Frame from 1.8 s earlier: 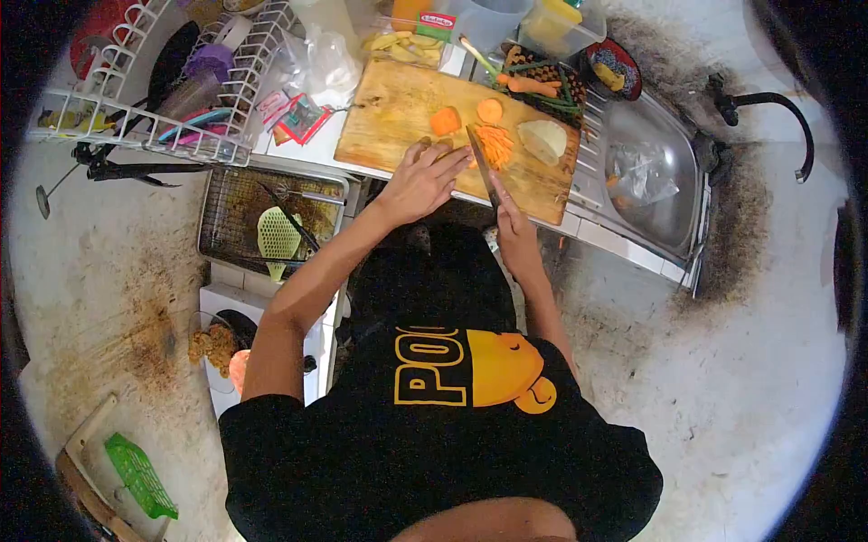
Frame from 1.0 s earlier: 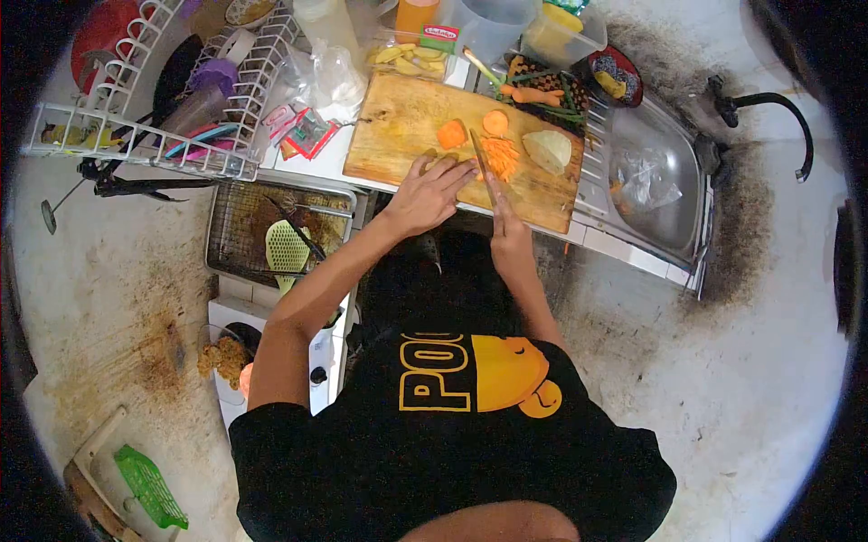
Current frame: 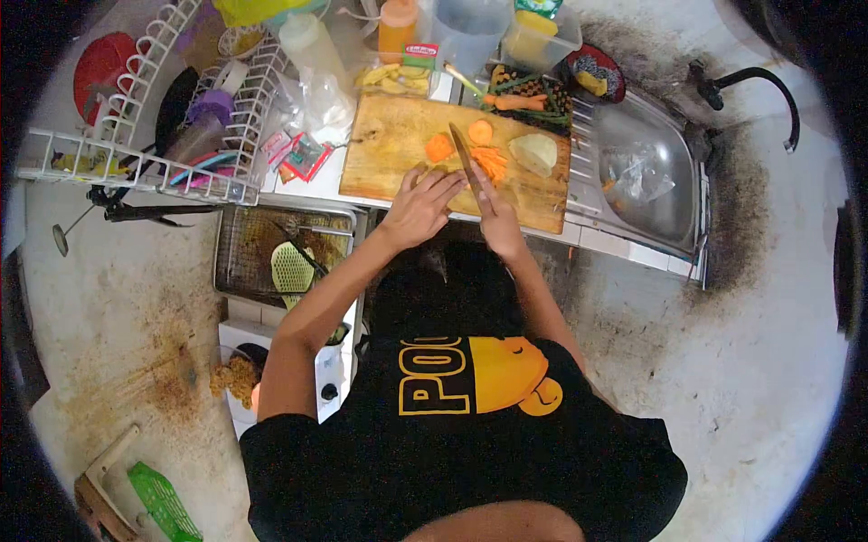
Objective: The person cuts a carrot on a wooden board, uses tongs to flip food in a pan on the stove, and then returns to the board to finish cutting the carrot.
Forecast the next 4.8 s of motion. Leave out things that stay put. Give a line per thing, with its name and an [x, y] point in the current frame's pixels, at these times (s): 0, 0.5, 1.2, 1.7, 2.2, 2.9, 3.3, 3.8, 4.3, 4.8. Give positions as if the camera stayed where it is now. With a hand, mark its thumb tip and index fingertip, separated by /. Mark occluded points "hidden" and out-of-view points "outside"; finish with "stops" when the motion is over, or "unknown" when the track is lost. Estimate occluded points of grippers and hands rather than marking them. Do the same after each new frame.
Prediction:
kitchen knife: [467, 164] [514, 165] [515, 174] [495, 174] [522, 197] [505, 205] [500, 196] [516, 193] [480, 178] [487, 174]
thick carrot chunk: [439, 148] [439, 148] [446, 151] [447, 202] [453, 197] stops
left hand: [447, 213]/[464, 180] [474, 213]/[479, 172] [456, 171]/[438, 153] [472, 223]/[443, 207] [471, 210]/[452, 200] [471, 193]/[465, 190] stops
right hand: [484, 192]/[480, 161] [522, 189]/[515, 182] [524, 197]/[525, 200] [518, 197]/[502, 171] [541, 205]/[519, 181] [532, 224]/[513, 203] [529, 221]/[510, 200] [533, 219]/[514, 191] [504, 210]/[488, 177] [500, 201]/[493, 166]

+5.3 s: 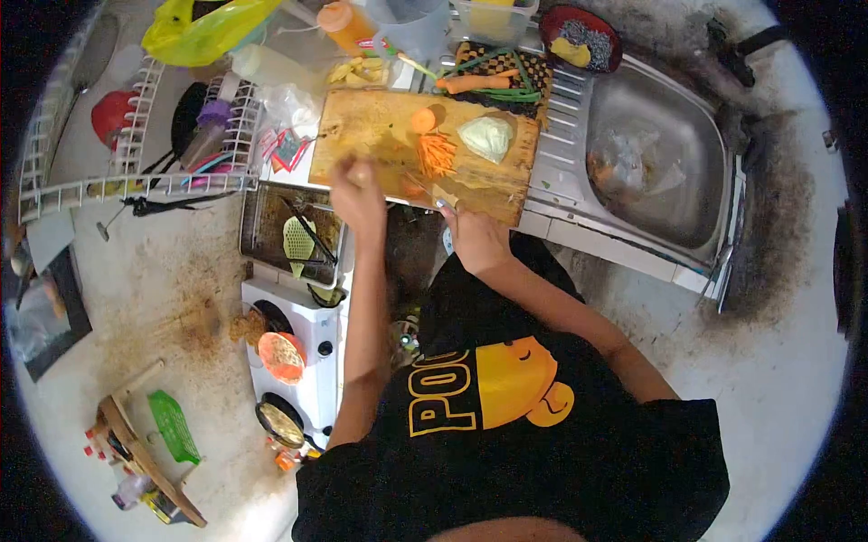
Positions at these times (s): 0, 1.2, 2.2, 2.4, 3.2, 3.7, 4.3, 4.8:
kitchen knife: [420, 198] [398, 175] [413, 187] [422, 186] [410, 189] [399, 172] [395, 183] [386, 174]
left hand: [369, 159]/[350, 153] [374, 155]/[334, 153] [379, 159]/[326, 160] stops
right hand: [446, 210]/[463, 222] [420, 191]/[445, 223] [438, 212]/[459, 244] [442, 207]/[458, 236] [435, 205]/[467, 235] [425, 189]/[459, 220] [430, 204]/[461, 225] [415, 195]/[450, 221]

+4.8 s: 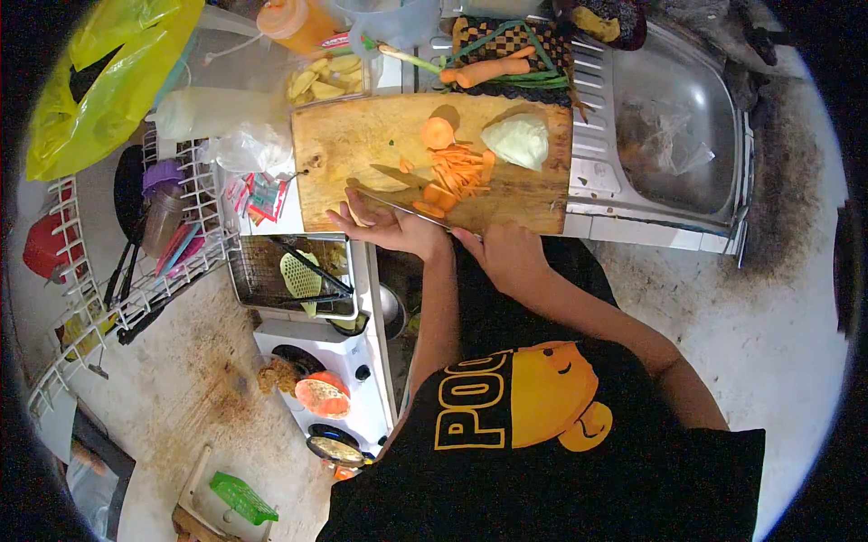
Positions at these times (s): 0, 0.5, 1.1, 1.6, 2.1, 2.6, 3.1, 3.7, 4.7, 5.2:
kitchen knife: [407, 210] [410, 199] [502, 181] [562, 174] [560, 177] [490, 207] [480, 224] [489, 229] [502, 229] [472, 221]
flat carrot slice: hidden hidden hidden hidden hidden [413, 196] [408, 202] [432, 211] stops
left hand: [396, 188]/[332, 211] [400, 206]/[332, 215] [340, 173]/[283, 172] [500, 188]/[478, 169] [482, 183]/[466, 176] [422, 214]/[416, 210] [419, 219]/[410, 200] [446, 237]/[439, 218] [446, 238]/[440, 212] [438, 241]/[439, 213]
right hand: [453, 232]/[494, 248] [446, 224]/[478, 238] [535, 222]/[544, 241] [582, 233]/[582, 223] [590, 226]/[593, 237] [529, 224]/[547, 227] [519, 242]/[503, 211] [532, 250]/[500, 224] [559, 248]/[520, 226] [527, 236]/[487, 221]

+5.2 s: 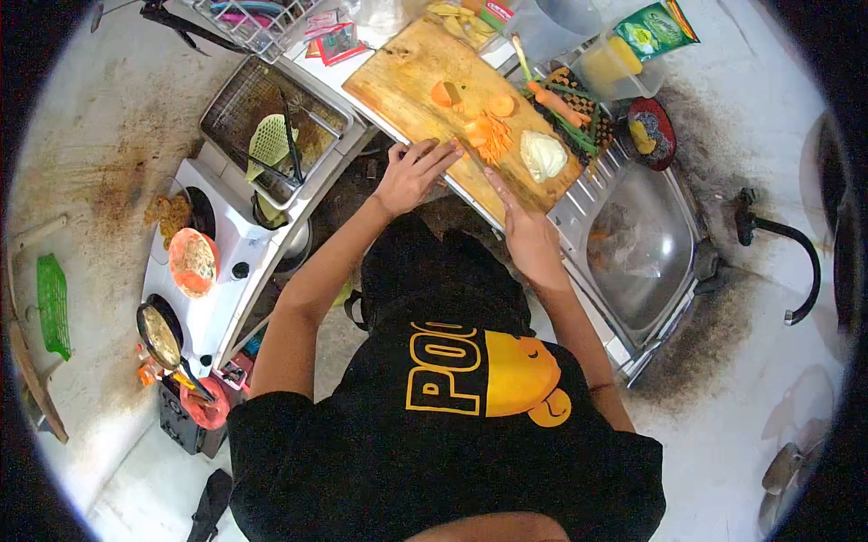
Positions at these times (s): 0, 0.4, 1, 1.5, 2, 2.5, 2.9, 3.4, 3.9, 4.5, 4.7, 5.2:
kitchen knife: [484, 169] [478, 166] [481, 176] [491, 192] [524, 198] [477, 182] [486, 176] [470, 163] [465, 159] [459, 146] [457, 150] [447, 147]
flat carrot slice: hidden hidden hidden hidden hidden [438, 123] [455, 147] [457, 144] [453, 141] stops
left hand: [435, 175]/[461, 151] [433, 177]/[459, 149] [436, 179]/[457, 150] [436, 179]/[456, 149] [477, 148]/[490, 127] [430, 115]/[431, 108] [447, 152]/[448, 133] [439, 176]/[460, 150] [433, 169]/[457, 147] [431, 167]/[456, 148] [427, 167]/[452, 150] [425, 166]/[447, 149]
right hand: [512, 211]/[496, 176] [508, 218]/[492, 176] [503, 219]/[494, 180] [513, 241]/[503, 203] [529, 243]/[536, 201] [497, 221]/[490, 186] [505, 210]/[498, 175] [494, 210]/[477, 167] [481, 205]/[472, 166] [474, 204]/[468, 157] [473, 204]/[465, 159] [468, 190]/[452, 149]

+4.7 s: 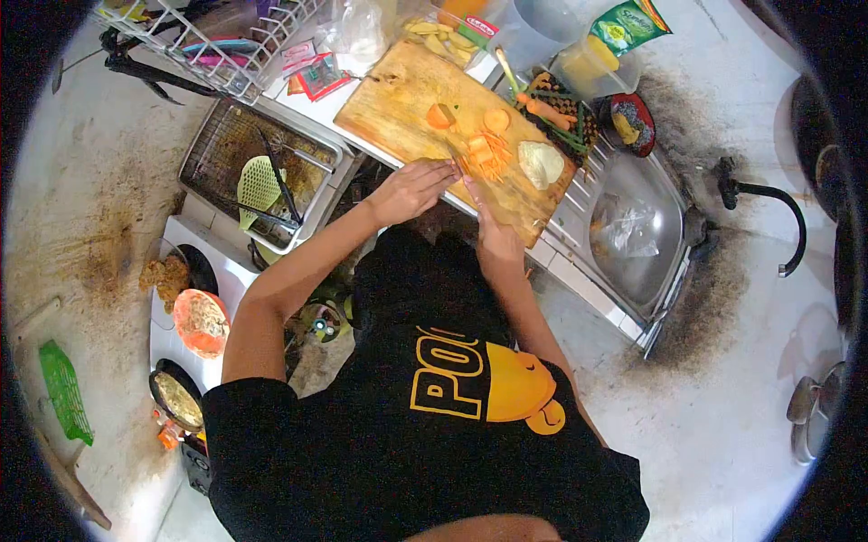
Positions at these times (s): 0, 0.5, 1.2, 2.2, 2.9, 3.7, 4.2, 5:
kitchen knife: [464, 173] [458, 174] [503, 185] [485, 194] [479, 176] [473, 161] [464, 162] [461, 156]
flat carrot slice: hidden hidden hidden [455, 136] [461, 162] [459, 162] hidden hidden
left hand: [437, 194]/[460, 174] [434, 193]/[455, 174] [469, 183]/[481, 157] [450, 138]/[443, 123] [465, 167]/[453, 168] [460, 163]/[452, 170] [456, 167]/[450, 170] [452, 166]/[447, 172]
right hand: [487, 223]/[474, 182] [482, 211]/[466, 176] [507, 218]/[514, 179] [494, 222]/[487, 185] [490, 228]/[487, 189] [484, 217]/[479, 172] [480, 217]/[475, 175] [475, 209]/[470, 165]

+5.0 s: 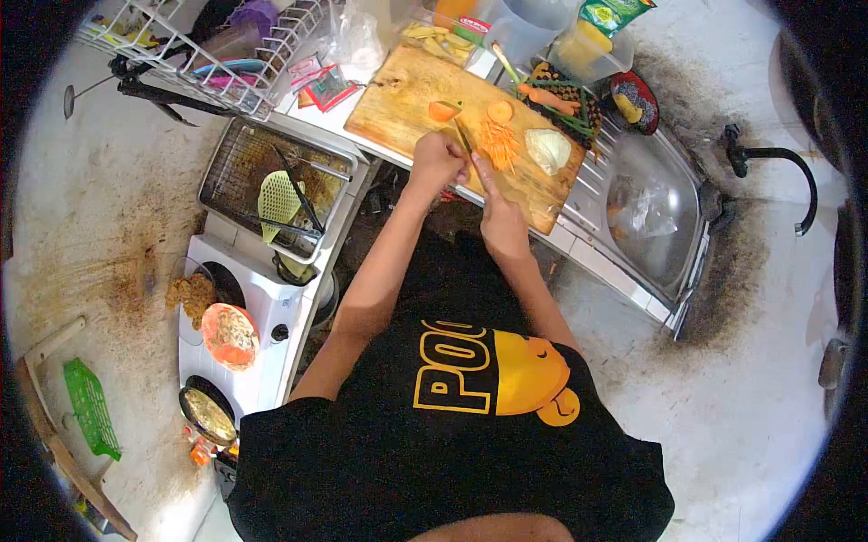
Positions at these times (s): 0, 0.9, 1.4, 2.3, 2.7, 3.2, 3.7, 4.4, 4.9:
kitchen knife: [471, 149] [468, 150] [512, 152] [538, 164] [542, 159] [498, 184] [481, 154] [473, 159] [473, 144]
thick carrot chunk: [442, 111] [442, 111] [442, 111] [442, 111] [449, 122] [469, 161] stops
left hand: [464, 161]/[459, 167] [462, 158]/[461, 164] [463, 154]/[462, 158] [503, 129]/[504, 98] [455, 131]/[447, 111] [465, 155]/[455, 145] [472, 167]/[458, 160] stops
right hand: [490, 199]/[481, 156] [492, 207]/[478, 163] [510, 190]/[520, 145] [536, 196]/[535, 171] [552, 195]/[547, 172] [509, 215]/[506, 180] [498, 197]/[489, 157] [500, 202]/[482, 157] [494, 195]/[487, 150]

